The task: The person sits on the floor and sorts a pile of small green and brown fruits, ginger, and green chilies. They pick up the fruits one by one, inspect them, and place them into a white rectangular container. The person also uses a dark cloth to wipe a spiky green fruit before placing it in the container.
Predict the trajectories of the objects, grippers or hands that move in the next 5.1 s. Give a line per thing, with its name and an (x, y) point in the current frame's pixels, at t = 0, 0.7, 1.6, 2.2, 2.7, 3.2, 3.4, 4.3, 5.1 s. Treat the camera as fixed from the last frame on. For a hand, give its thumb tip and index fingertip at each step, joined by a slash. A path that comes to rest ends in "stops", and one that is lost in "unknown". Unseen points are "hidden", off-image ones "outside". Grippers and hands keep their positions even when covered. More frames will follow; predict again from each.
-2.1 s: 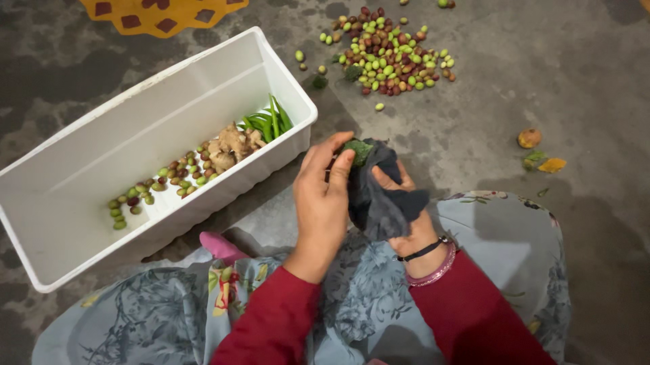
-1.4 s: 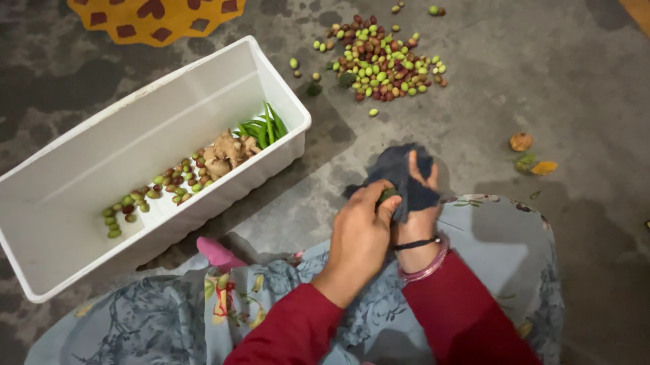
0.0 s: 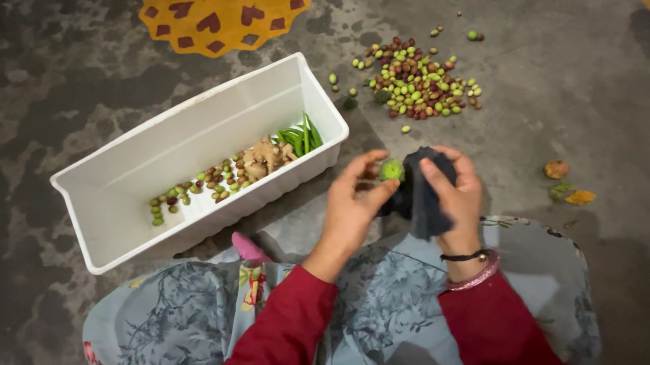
dark cloth: (422, 193) (397, 210) (427, 182) (426, 160) (397, 176) (398, 177) (401, 174) hidden (415, 223)
spiky green gourd: (392, 170) (265, 165) (250, 190) stops
spiky green gourd: (349, 103) (349, 103) (381, 111) (403, 116) (377, 149) (377, 138) (380, 136) (522, 193) (531, 214)
left hand: (395, 184)/(385, 157) (250, 162)/(259, 154) (371, 127)/(372, 98) (391, 124)/(389, 112) (359, 155)/(372, 145) (361, 147)/(374, 142) (363, 148)/(375, 142) (505, 201)/(507, 192) (366, 110)/(365, 103)
right hand: (428, 163)/(429, 150) (390, 209)/(379, 194) (430, 159)/(431, 143) (454, 121)/(437, 125) (420, 144)/(395, 141) (387, 162)/(382, 138) (386, 161)/(384, 138) (378, 223)/(378, 218) (364, 212)/(364, 211)

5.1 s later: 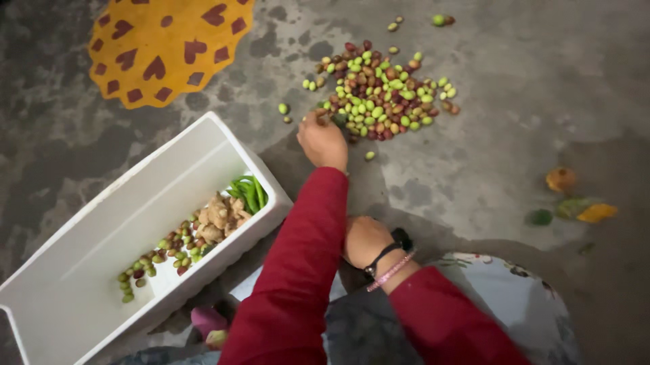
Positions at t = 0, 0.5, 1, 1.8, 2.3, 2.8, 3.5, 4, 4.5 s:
dark cloth: (399, 240) (361, 236) (349, 259) (340, 242) (328, 247) (333, 226) (339, 247) (348, 233) (349, 231)
spiky green gourd: (338, 120) (329, 123) (255, 267) (264, 248) (265, 253) (273, 268) (259, 256) (263, 253) (286, 238)
left hand: (326, 120)/(324, 112) (340, 135)/(330, 112) (280, 259)/(286, 223) (303, 245)/(294, 218) (309, 251)/(286, 219) (313, 257)/(306, 237) (297, 243)/(288, 220) (299, 248)/(296, 224) (312, 230)/(311, 207)
right hand: (339, 239)/(342, 235) (337, 211)/(346, 204) (341, 207)/(322, 213) (348, 202)/(326, 203) (338, 204)/(311, 207) (342, 194)/(335, 189) (337, 201)/(326, 199) (346, 190)/(335, 196) (348, 182)/(335, 190)

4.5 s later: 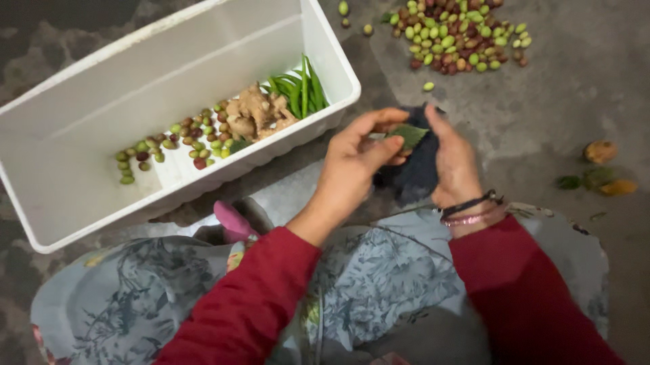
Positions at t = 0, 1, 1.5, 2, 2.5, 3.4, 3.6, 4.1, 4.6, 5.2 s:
dark cloth: (414, 162) (407, 167) (412, 152) (408, 160) (401, 154) (416, 146) (424, 143) (407, 165) (392, 164) (419, 141)
spiky green gourd: (407, 136) (404, 154) (411, 152) (389, 140) (389, 141) (395, 165) (396, 148) (398, 139) (321, 93) hidden
left hand: (403, 144)/(405, 121) (391, 152)/(397, 139) (413, 169)/(407, 137) (398, 158)/(387, 127) (386, 160)/(381, 130) (392, 176)/(399, 153) (390, 164)/(395, 139) (404, 152)/(393, 124) (331, 114)/(317, 73) (270, 92)/(265, 61)
right hand: (434, 108)/(410, 116) (428, 117)/(406, 124) (433, 113)/(414, 119) (426, 116)/(405, 119) (416, 129)/(405, 114) (439, 111)/(422, 107) (447, 107)/(425, 104) (415, 126)/(403, 118) (401, 126)/(396, 123) (429, 103)/(429, 95)

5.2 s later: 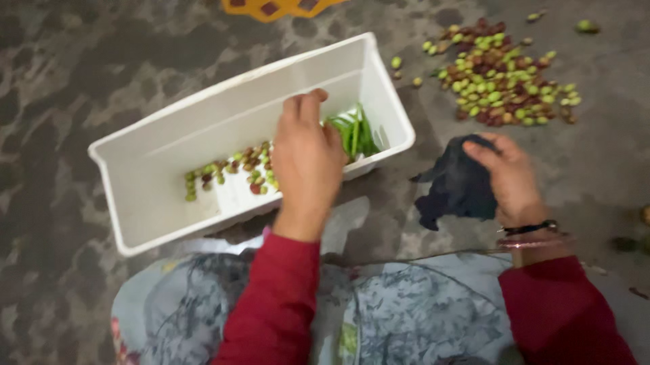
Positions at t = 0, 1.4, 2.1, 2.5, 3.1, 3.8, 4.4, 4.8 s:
dark cloth: (462, 182) (528, 163) (504, 179) (484, 187) (489, 178) (451, 220) stops
tiny spiky green gourd: (435, 73) hidden (475, 168) (452, 177) (431, 161) (380, 164) (340, 166) (340, 166)
left hand: (327, 130)/(326, 104) (459, 99)/(455, 86) (480, 176)/(487, 160) (468, 184)/(466, 172) (454, 171)/(452, 152) (428, 173)/(438, 162) (447, 169)/(451, 164) (445, 169)/(448, 164)
right hand: (470, 146)/(469, 139) (541, 128)/(534, 125) (517, 139)/(502, 135) (484, 154)/(476, 144) (493, 150)/(491, 138) (506, 164)/(497, 150) (470, 143)/(471, 131) (573, 105)/(577, 110)

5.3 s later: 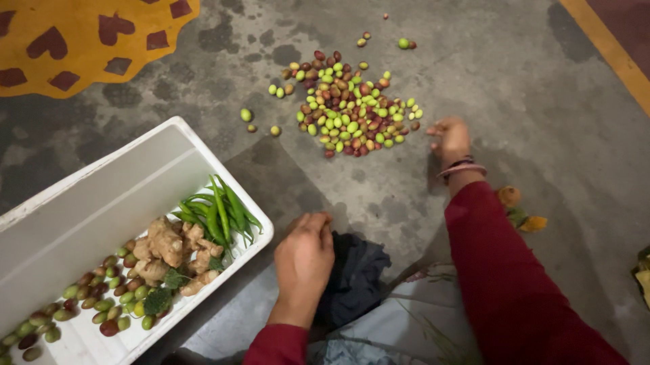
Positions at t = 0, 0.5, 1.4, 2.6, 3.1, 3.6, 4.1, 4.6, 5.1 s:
left hand: (325, 223)/(327, 218) (325, 223)/(327, 217) (325, 223)/(327, 217) (352, 221)/(352, 212) (325, 228)/(326, 217) (289, 203)/(276, 183) (255, 127)/(243, 122) (280, 132)/(268, 124) (287, 128)/(276, 122)
right hand: (437, 117)/(430, 126) (417, 122)/(430, 127) (417, 116)/(424, 114) (117, 256)/(87, 235) (418, 135)/(408, 131) (418, 126)/(408, 125) (413, 125)/(401, 124) stops

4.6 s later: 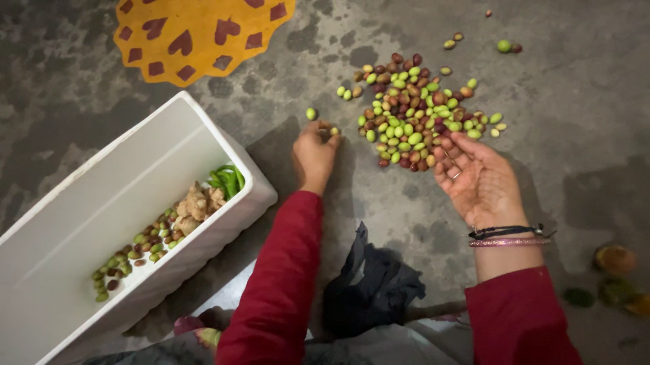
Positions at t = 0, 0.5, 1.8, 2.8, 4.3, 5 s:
left hand: (338, 137)/(329, 129) (341, 134)/(332, 128) (356, 129)/(355, 116) (390, 148)/(387, 137) (454, 171)/(450, 157) (404, 171)/(405, 154)
right hand: (462, 138)/(455, 136) (462, 139)/(453, 137) (468, 142)/(456, 139) (503, 136)/(491, 153) (465, 141)/(456, 145) (510, 142)/(500, 144)

